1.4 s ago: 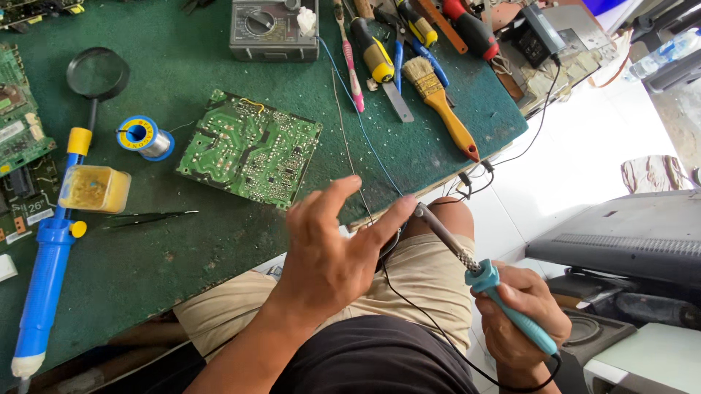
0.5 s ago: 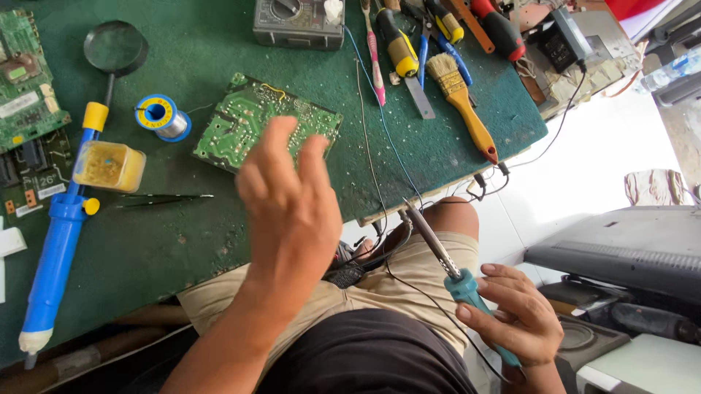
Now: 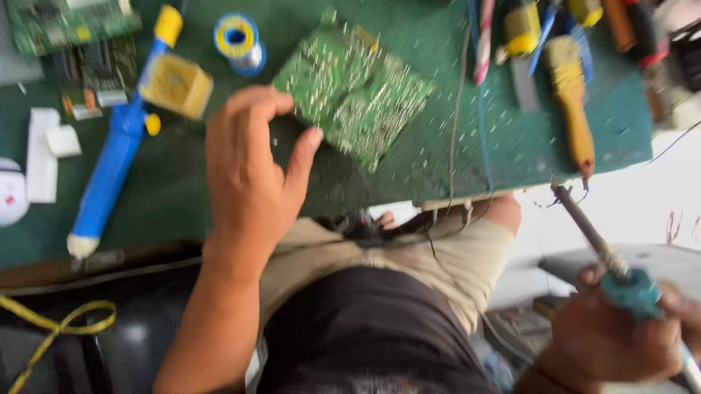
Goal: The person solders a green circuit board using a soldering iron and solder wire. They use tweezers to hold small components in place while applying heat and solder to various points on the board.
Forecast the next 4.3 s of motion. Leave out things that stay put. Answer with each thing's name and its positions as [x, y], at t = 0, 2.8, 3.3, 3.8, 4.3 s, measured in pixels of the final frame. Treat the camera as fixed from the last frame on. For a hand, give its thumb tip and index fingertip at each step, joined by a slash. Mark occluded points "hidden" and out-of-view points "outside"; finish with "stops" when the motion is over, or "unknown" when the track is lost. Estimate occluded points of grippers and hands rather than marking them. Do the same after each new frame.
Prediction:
soldering iron with light blue handle: [630, 289] [476, 209] [473, 209] [498, 220] [498, 215]
green circuit board with yellow wire: [353, 91] hidden [369, 89] [359, 83] [359, 83]
blue and yellow solder wire spool: [240, 44] [240, 44] [240, 44] [240, 44] [232, 28]
right hand: [661, 310]/[649, 307] [488, 217]/[506, 216] [487, 219]/[500, 217] [515, 229]/[515, 228] [515, 225]/[523, 220]

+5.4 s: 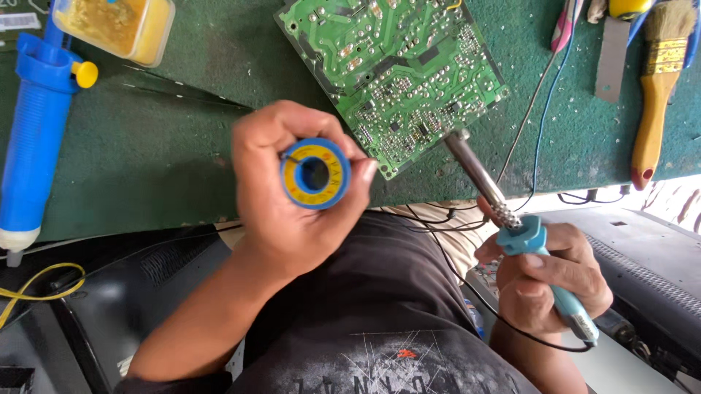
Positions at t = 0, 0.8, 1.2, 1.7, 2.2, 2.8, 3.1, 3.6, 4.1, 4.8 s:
soldering iron with light blue handle: [522, 236] [509, 246] [506, 243] [509, 244] [506, 243] [505, 245] [511, 244] [508, 239] stops
blue and yellow solder wire spool: [315, 174] [337, 179] [340, 182] [351, 144] [356, 153] [359, 154] [351, 152] [354, 153] [359, 155] [361, 160]
left hand: [372, 164]/[323, 137] [390, 162]/[351, 118] [391, 164]/[357, 125] [400, 147]/[376, 65] [399, 154]/[386, 79] [401, 155]/[390, 80] [397, 148]/[380, 75] [396, 149]/[382, 76] [398, 150]/[391, 83] [389, 167]/[392, 87]
right hand: [536, 285]/[531, 265] [531, 267]/[539, 261] [528, 264]/[537, 261] [529, 263]/[537, 256] [523, 264]/[532, 255] [522, 265]/[531, 257] [531, 262]/[538, 258] [527, 260]/[537, 252] stops

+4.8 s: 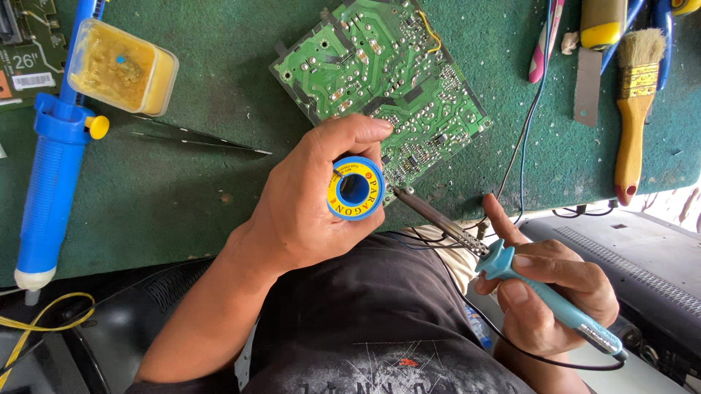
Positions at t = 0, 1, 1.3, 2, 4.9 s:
soldering iron with light blue handle: [496, 260] [495, 261] [503, 263] [498, 265] [578, 249]
blue and yellow solder wire spool: [354, 188] [353, 193] [355, 197] [358, 199] [289, 188]
left hand: [380, 197]/[376, 129] [382, 194]/[377, 134] [384, 203]/[382, 139] [389, 203]/[387, 147] [334, 170]/[295, 139]
right hand: [513, 282]/[519, 272] [512, 281]/[521, 274] [524, 281]/[532, 278] [518, 283]/[527, 281] [598, 311]/[598, 252]

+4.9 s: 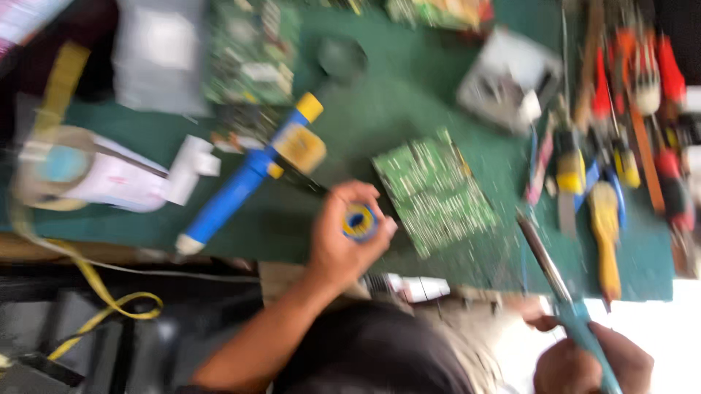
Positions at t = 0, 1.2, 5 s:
soldering iron with light blue handle: [572, 313] [536, 214] [581, 337]
blue and yellow solder wire spool: [359, 222] [350, 211] [375, 229]
left hand: [390, 218]/[372, 192] [383, 216]/[371, 194] [412, 234]/[391, 209]
right hand: [588, 359]/[594, 327] [557, 229]/[555, 221] [583, 346]/[595, 343]

